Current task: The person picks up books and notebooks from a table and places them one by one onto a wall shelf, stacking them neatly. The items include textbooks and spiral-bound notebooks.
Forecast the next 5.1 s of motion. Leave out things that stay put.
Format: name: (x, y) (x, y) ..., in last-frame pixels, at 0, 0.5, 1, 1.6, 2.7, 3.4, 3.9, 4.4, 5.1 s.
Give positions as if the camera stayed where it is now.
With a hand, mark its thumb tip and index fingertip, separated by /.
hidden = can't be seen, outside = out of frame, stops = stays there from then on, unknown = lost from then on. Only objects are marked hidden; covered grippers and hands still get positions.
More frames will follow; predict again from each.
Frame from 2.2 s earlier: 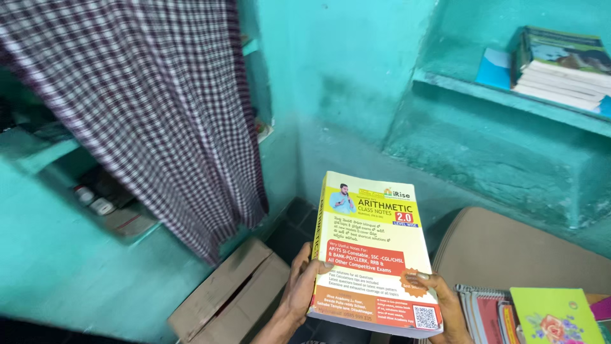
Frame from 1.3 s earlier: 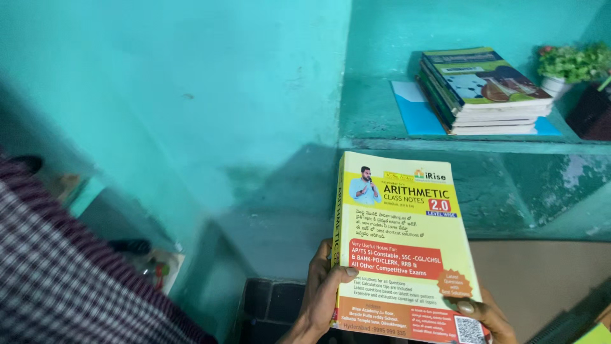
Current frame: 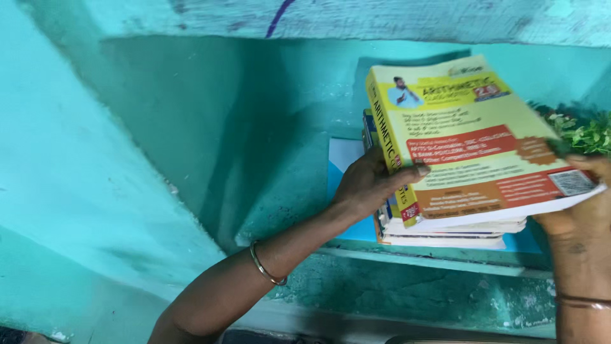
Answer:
yellow Arithmetic class notes book: (468, 139) (454, 150) (449, 151) (444, 151) (442, 158) (445, 163) (451, 150) (451, 144) (451, 144)
left hand: (429, 171)/(416, 157) (416, 171)/(394, 167) (411, 165)/(369, 139) (386, 152)/(380, 131) (385, 163)/(367, 153) (380, 175)/(371, 159) (386, 182)/(373, 157) (403, 237)/(393, 198) outside
right hand: (573, 157)/(537, 138) (543, 164)/(519, 143) (539, 170)/(521, 146) (551, 167)/(499, 160) (548, 188)/(501, 179) (555, 191)/(503, 179) (550, 197)/(522, 180) (554, 220)/(528, 199) outside

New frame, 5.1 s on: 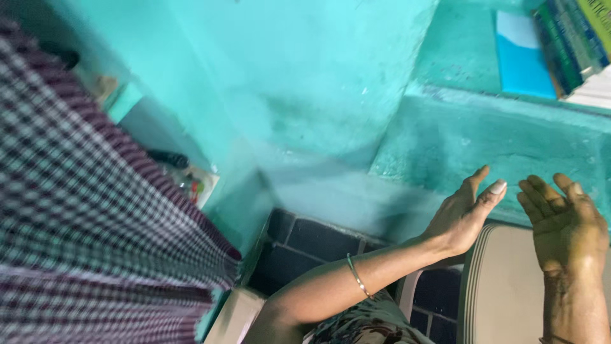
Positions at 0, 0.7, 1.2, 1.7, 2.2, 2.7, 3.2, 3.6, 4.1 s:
lime green floral notebook: hidden (607, 322) (607, 322) (607, 322) (607, 322) (607, 322) (591, 339) outside outside
left hand: (501, 185)/(480, 166) (500, 343)/(469, 277) outside outside outside outside outside outside outside
right hand: (578, 189)/(557, 179) (522, 291)/(499, 276) outside outside outside outside outside outside outside

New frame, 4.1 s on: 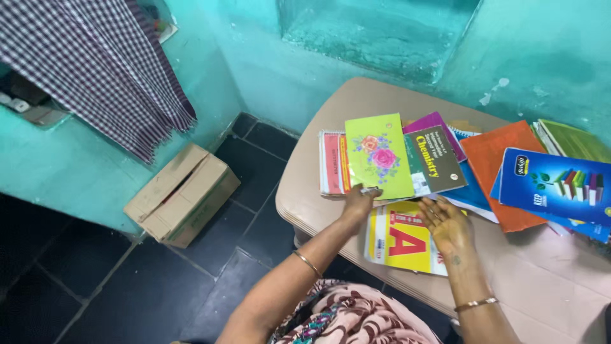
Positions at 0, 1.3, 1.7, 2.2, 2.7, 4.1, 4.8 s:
lime green floral notebook: (379, 157) (418, 143) (533, 173) stops
dark green Chemistry textbook: (433, 161) (433, 161) (399, 166) (398, 164) (393, 166) (427, 202) (395, 184)
left hand: (381, 189)/(366, 184) (392, 170)/(393, 170) (370, 182)/(344, 182) (365, 187)/(348, 191) (368, 191)/(368, 195) (402, 187)/(404, 184) (361, 188)/(364, 178)
right hand: (442, 204)/(436, 199) (447, 181)/(444, 179) (507, 197)/(503, 194) (467, 205)/(460, 205) (418, 206)/(409, 209) (475, 213)/(466, 202) (449, 192)/(435, 179)

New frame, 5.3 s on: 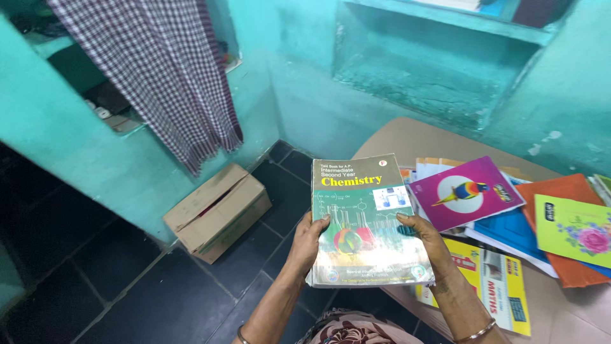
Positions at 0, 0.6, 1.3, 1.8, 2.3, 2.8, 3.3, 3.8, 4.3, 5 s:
dark green Chemistry textbook: (368, 220) (331, 169) (303, 122) (300, 109) (326, 99) (358, 80) (389, 67) (397, 43) outside outside
left hand: (326, 218)/(331, 212) (290, 166)/(294, 157) (260, 115)/(267, 106) (249, 91)/(260, 82) (280, 74)/(289, 66) (320, 55)/(326, 47) (338, 24)/(349, 14) outside outside outside
right hand: (403, 218)/(391, 216) (363, 159)/(357, 160) (329, 118)/(322, 122) (319, 105)/(315, 107) (350, 93)/(345, 97) (385, 78)/(381, 78) (422, 79)/(421, 80) (435, 54)/(430, 60) outside outside

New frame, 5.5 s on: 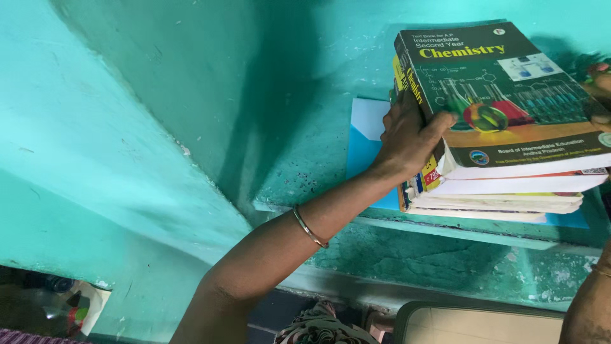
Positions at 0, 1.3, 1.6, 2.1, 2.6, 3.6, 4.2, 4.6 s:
dark green Chemistry textbook: (499, 94) (517, 107) (503, 107) (496, 101) (489, 100) (479, 99) (489, 106) (489, 106)
left hand: (454, 121)/(429, 94) (457, 108)/(423, 84) (451, 108)/(419, 80) (388, 114)/(403, 92) (381, 118)/(394, 102) (378, 127)/(389, 106) (389, 118)/(394, 97) (388, 56)/(387, 50)
right hand: outside/(566, 94) outside/(589, 74) outside/(574, 94) outside/(571, 104) (594, 149)/(546, 139) outside/(555, 123) outside/(590, 154) (556, 235)/(596, 222)

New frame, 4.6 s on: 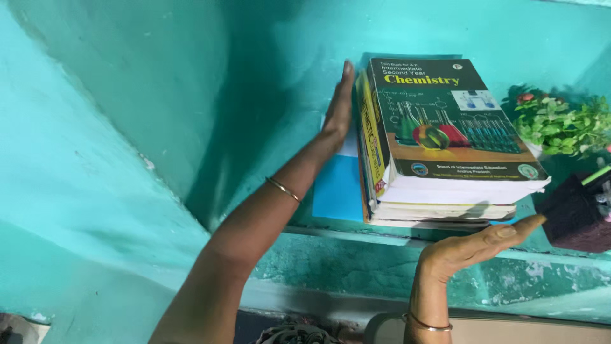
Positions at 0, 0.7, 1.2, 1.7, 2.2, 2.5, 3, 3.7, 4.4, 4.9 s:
dark green Chemistry textbook: (445, 117) (462, 111) (468, 96) (460, 93) (464, 104) (460, 96) (446, 106) stops
left hand: (348, 70)/(346, 64) (387, 108)/(373, 93) (386, 102)/(381, 86) (377, 154)/(382, 129) (397, 175)/(385, 135) (404, 179)/(398, 141) (407, 234)/(379, 163) (357, 288)/(356, 228) outside/(304, 317) outside
right hand: (512, 228)/(541, 213) (500, 195)/(547, 205) (506, 180)/(557, 196) (480, 197)/(530, 203) (497, 191)/(540, 208) (500, 186)/(542, 200) (508, 178)/(548, 192) (478, 181)/(510, 186) (446, 190)/(472, 187) (362, 339)/(365, 322)

